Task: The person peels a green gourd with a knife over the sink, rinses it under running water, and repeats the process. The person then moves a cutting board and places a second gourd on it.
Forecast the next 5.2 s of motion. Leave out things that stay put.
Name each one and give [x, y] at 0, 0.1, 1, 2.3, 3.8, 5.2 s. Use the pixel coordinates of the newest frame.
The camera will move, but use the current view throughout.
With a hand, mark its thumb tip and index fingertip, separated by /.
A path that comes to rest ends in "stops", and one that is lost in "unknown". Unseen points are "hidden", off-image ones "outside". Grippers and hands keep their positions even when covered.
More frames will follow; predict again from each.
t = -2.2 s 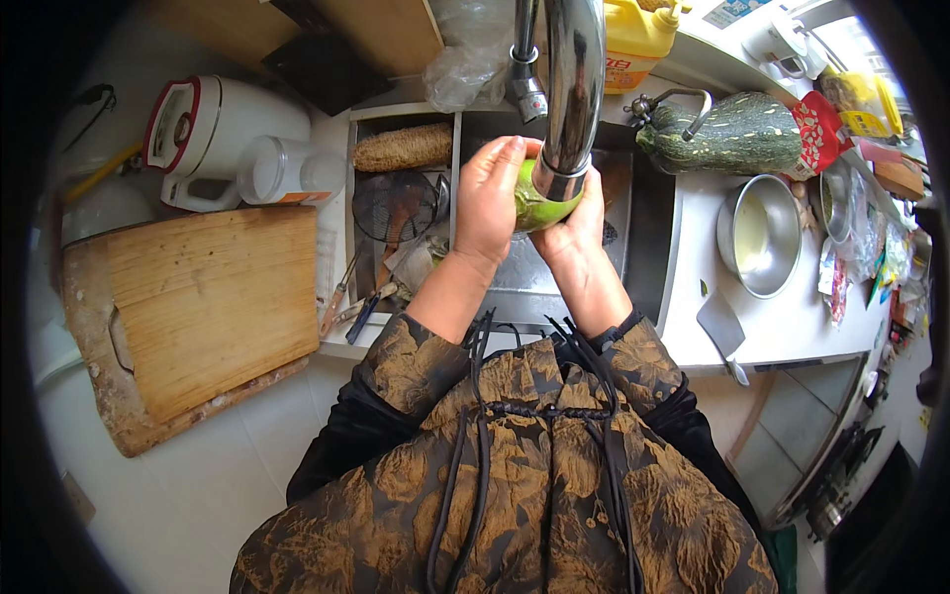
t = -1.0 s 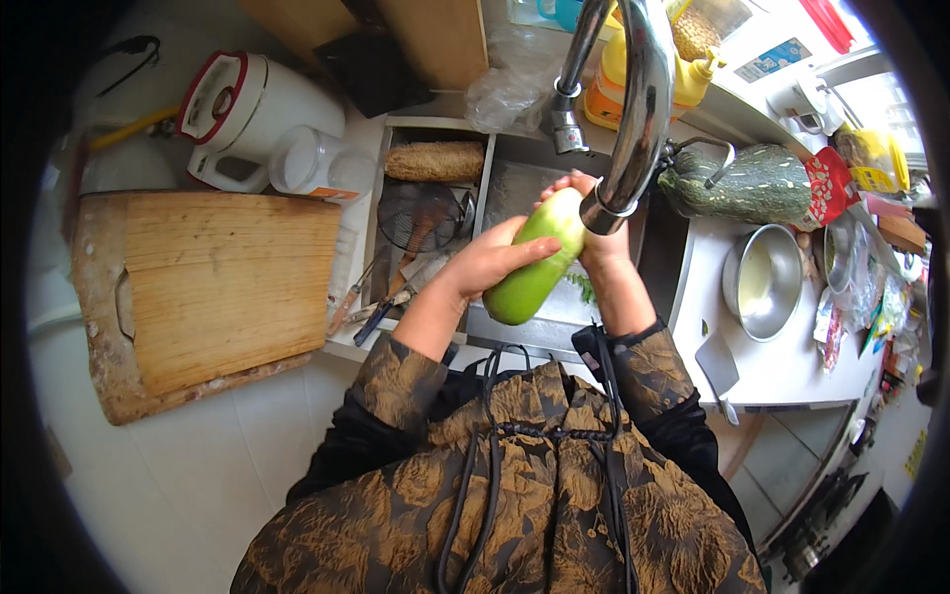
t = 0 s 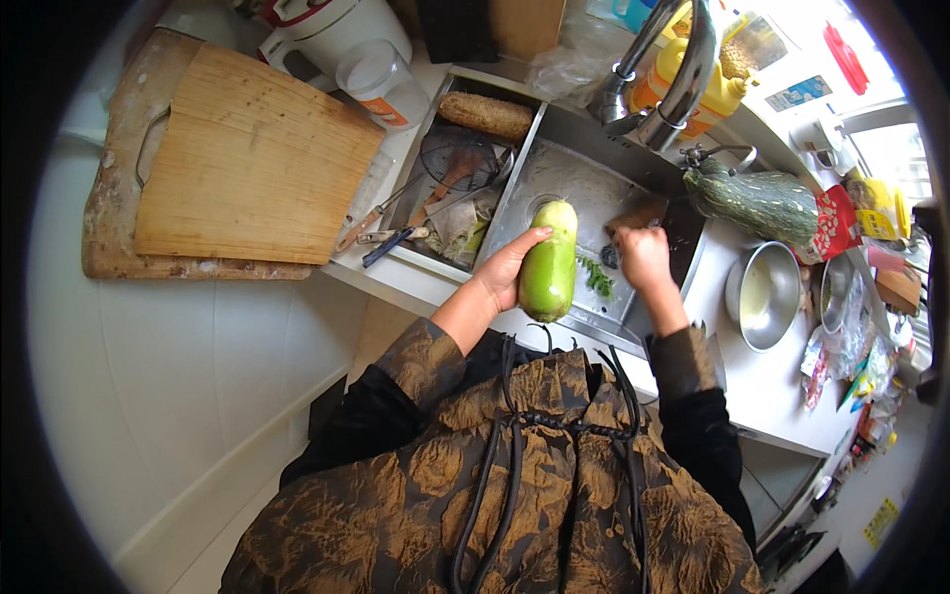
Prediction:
green gourd with pale tip: [549, 263] [543, 270] [532, 272] [541, 248] [539, 242] [540, 262]
steel cleaver: [717, 361] [717, 361] [705, 367] [591, 242] [544, 257] [605, 239]
left hand: [543, 224]/[569, 239] [540, 234]/[566, 250] [515, 244]/[554, 255] [520, 209]/[554, 239] [522, 203]/[553, 231] [522, 221]/[554, 247]
right hand: [617, 239]/[615, 240] [620, 270]/[610, 266] [695, 410]/[718, 384] [611, 277]/[616, 271] [583, 289]/[586, 281] [612, 286]/[616, 279]

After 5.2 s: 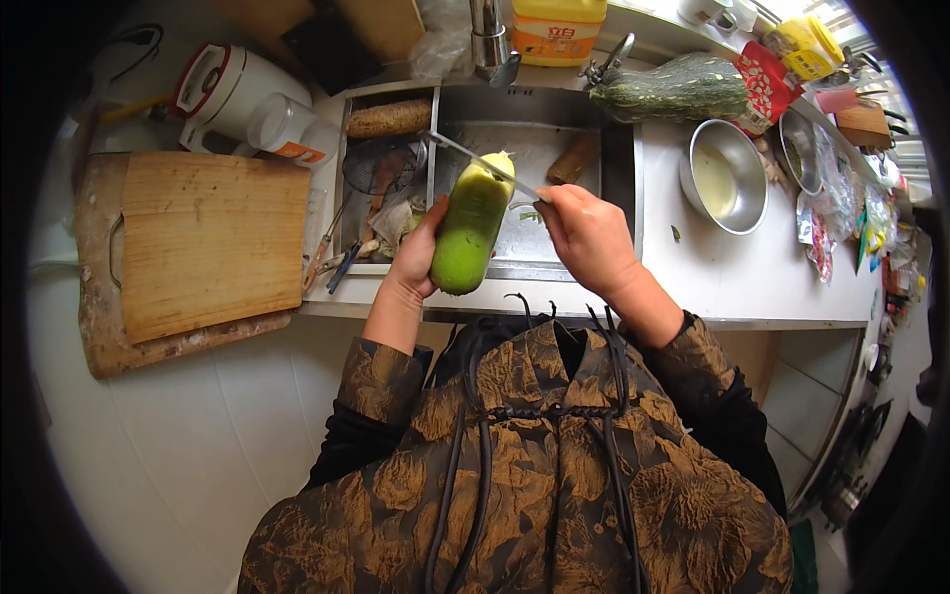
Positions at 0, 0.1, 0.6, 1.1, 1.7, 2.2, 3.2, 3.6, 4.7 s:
green gourd with pale tip: [472, 224] [473, 224] [476, 222] [475, 221] [471, 218] [484, 220] [484, 197] [483, 196] [477, 205]
steel cleaver: [484, 163] [469, 191] [455, 225] [512, 138] [498, 142] [486, 201] [488, 162] [469, 188] [478, 166]
left hand: [438, 193]/[482, 206] [443, 193]/[484, 206] [453, 194]/[479, 201] [463, 214]/[476, 202] [462, 225]/[475, 199] [496, 237]/[479, 205] [501, 233]/[478, 192] [500, 231]/[472, 192] [489, 233]/[464, 196]
right hand: [536, 213]/[537, 205] [528, 226]/[529, 217] [523, 241]/[525, 235] [557, 186]/[562, 185] [557, 189]/[559, 183] [542, 227]/[552, 228] [550, 204]/[555, 202] [543, 220]/[546, 221] [543, 206]/[547, 201]

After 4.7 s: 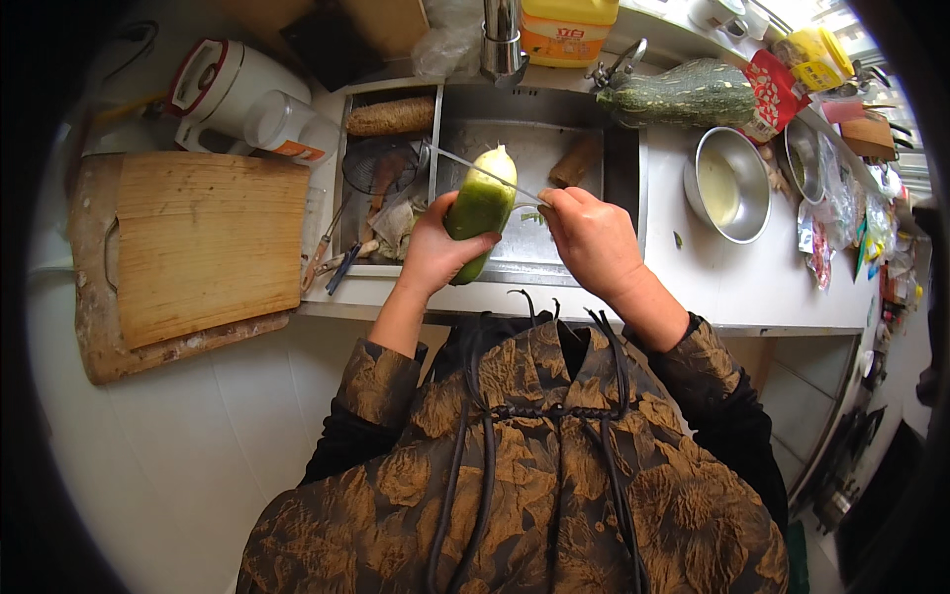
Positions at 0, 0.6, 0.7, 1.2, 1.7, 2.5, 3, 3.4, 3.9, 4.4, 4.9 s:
steel cleaver: [484, 172] [488, 184] [490, 179] [464, 210] [441, 235] [470, 144] [453, 174] [448, 209] [442, 205] [460, 155] [452, 160]
left hand: [493, 238]/[467, 200] [482, 239]/[483, 213] [478, 232]/[484, 214] [457, 207]/[477, 203] [452, 201]/[471, 194] [457, 218]/[486, 213] [442, 209]/[469, 208] [448, 209]/[470, 208] [441, 207]/[465, 208] [446, 203]/[464, 193] [436, 199]/[457, 191]
right hand: [549, 214]/[553, 209] [549, 222]/[554, 220] [548, 219]/[553, 215] [530, 244]/[532, 239] [516, 256]/[519, 252] [528, 179]/[534, 175] [525, 202]/[529, 199] [516, 229]/[519, 225] [511, 229]/[515, 224] [523, 190]/[526, 181] [524, 189]/[528, 187]

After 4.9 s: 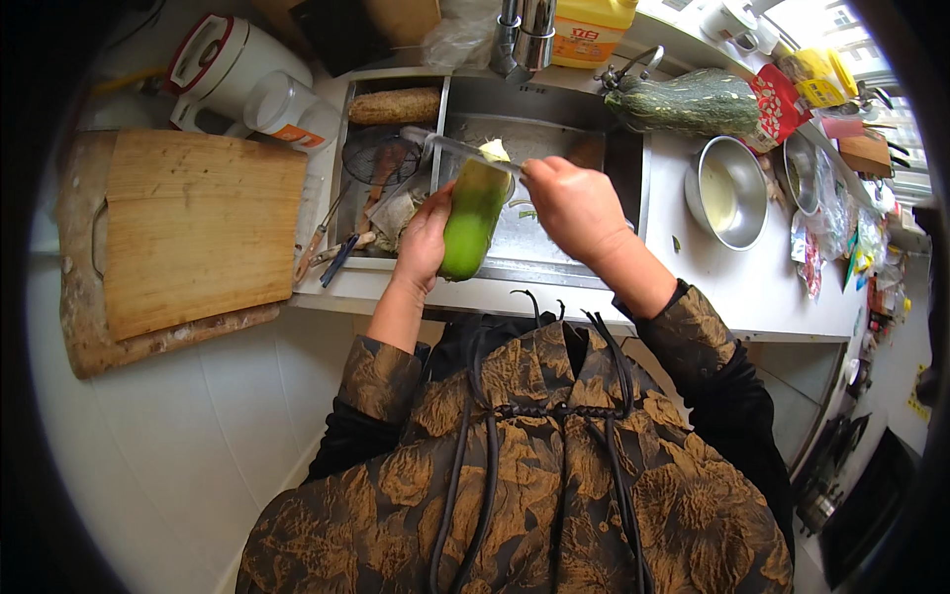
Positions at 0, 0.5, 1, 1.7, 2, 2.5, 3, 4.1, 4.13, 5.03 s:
green gourd with pale tip: [473, 212] [471, 211] [468, 218] [434, 209] [440, 200] [466, 159] [484, 194] [480, 210] [478, 212] [475, 235]
steel cleaver: [463, 153] [446, 187] [475, 144] [471, 190] [536, 177] [562, 197] [553, 147] [503, 174] [511, 153] [503, 172]
left hand: [441, 192]/[461, 184] [438, 191]/[455, 184] [440, 197]/[479, 204] [405, 183]/[448, 178] [406, 193]/[462, 180] [439, 148]/[485, 144] [448, 179]/[503, 183] [448, 192]/[500, 197] [448, 194]/[500, 198] [448, 229]/[490, 207]
right hand: [534, 186]/[539, 184] [522, 218]/[524, 214] [523, 182]/[529, 180] [526, 246]/[527, 233] [549, 214]/[548, 226] [574, 239]/[572, 247] [590, 209]/[590, 199] [555, 225]/[558, 215] [559, 215]/[563, 205] [570, 216]/[568, 201]

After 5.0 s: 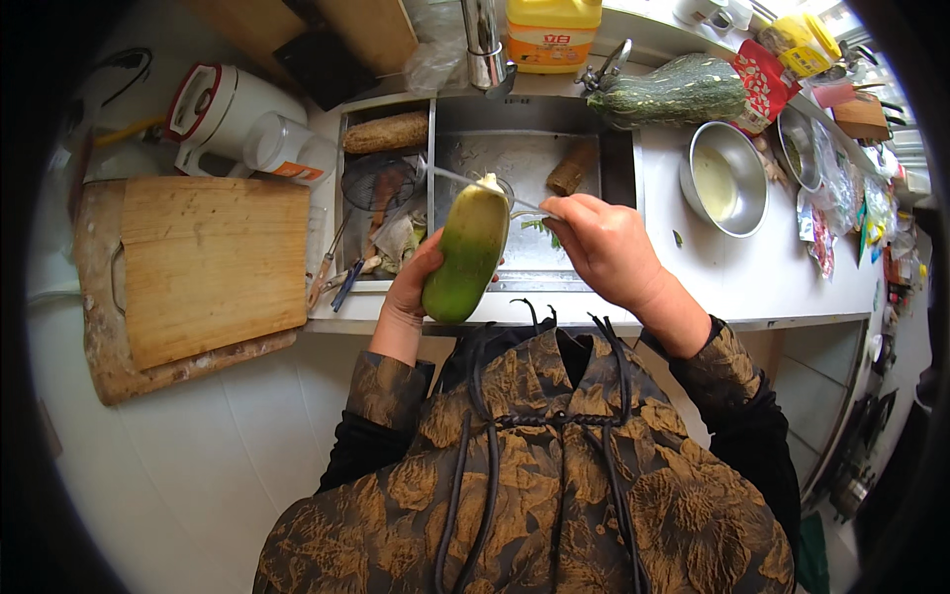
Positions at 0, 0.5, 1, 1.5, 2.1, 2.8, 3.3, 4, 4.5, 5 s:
green gourd with pale tip: [468, 251] [469, 238] [476, 261] [479, 267] [478, 264] [463, 259] [462, 251] [447, 239] [464, 253] [462, 246]
steel cleaver: [482, 189] [488, 167] [457, 215] [467, 222] [449, 218] [452, 219] [522, 204] [512, 174] [453, 217] [458, 209]
left hand: [439, 248]/[481, 223] [467, 256]/[468, 206] [492, 282]/[473, 235] [488, 286]/[468, 241] [493, 286]/[474, 246] [482, 276]/[465, 234] [472, 282]/[452, 219] [422, 228]/[464, 216] [488, 270]/[461, 225] [480, 271]/[446, 217]
right hand: [553, 223]/[549, 209] [554, 215]/[558, 204] [546, 244]/[527, 207] [543, 242]/[532, 216] [534, 244]/[516, 213] [537, 243]/[522, 207] [573, 230]/[572, 225] [555, 223]/[552, 207] [540, 240]/[522, 204] [545, 242]/[529, 206]

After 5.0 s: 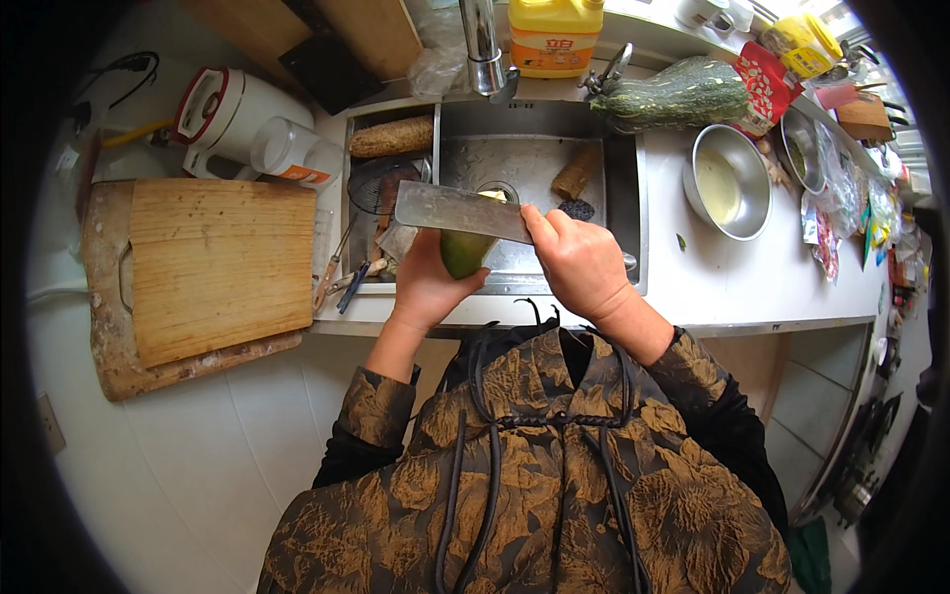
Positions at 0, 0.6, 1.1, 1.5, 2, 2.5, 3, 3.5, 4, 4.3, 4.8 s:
green gourd with pale tip: [466, 249] [453, 232] [466, 260] [467, 251] [467, 220] [483, 240] [480, 225] [473, 215] stops
steel cleaver: [462, 212] [526, 191] [458, 225] [464, 216] [547, 182] [503, 169] [485, 176] [473, 210] [466, 217] [476, 208] [467, 212]
left hand: [484, 274]/[450, 221] [469, 261]/[425, 208] [482, 268]/[456, 229] [477, 265]/[447, 221] [481, 254]/[437, 198] [465, 240]/[481, 226] [473, 233]/[485, 212] [460, 222]/[484, 206] [462, 227]/[476, 208] [469, 228]/[472, 196] [480, 236]/[463, 190]
right hand: [547, 245]/[532, 210] [571, 237]/[568, 226] [542, 244]/[529, 210] [544, 243]/[532, 210] [581, 227]/[582, 224] [556, 213]/[555, 204] [540, 211]/[543, 204] [534, 227]/[534, 220] [531, 241]/[535, 234] [536, 240]/[535, 229] [534, 236]/[543, 236]

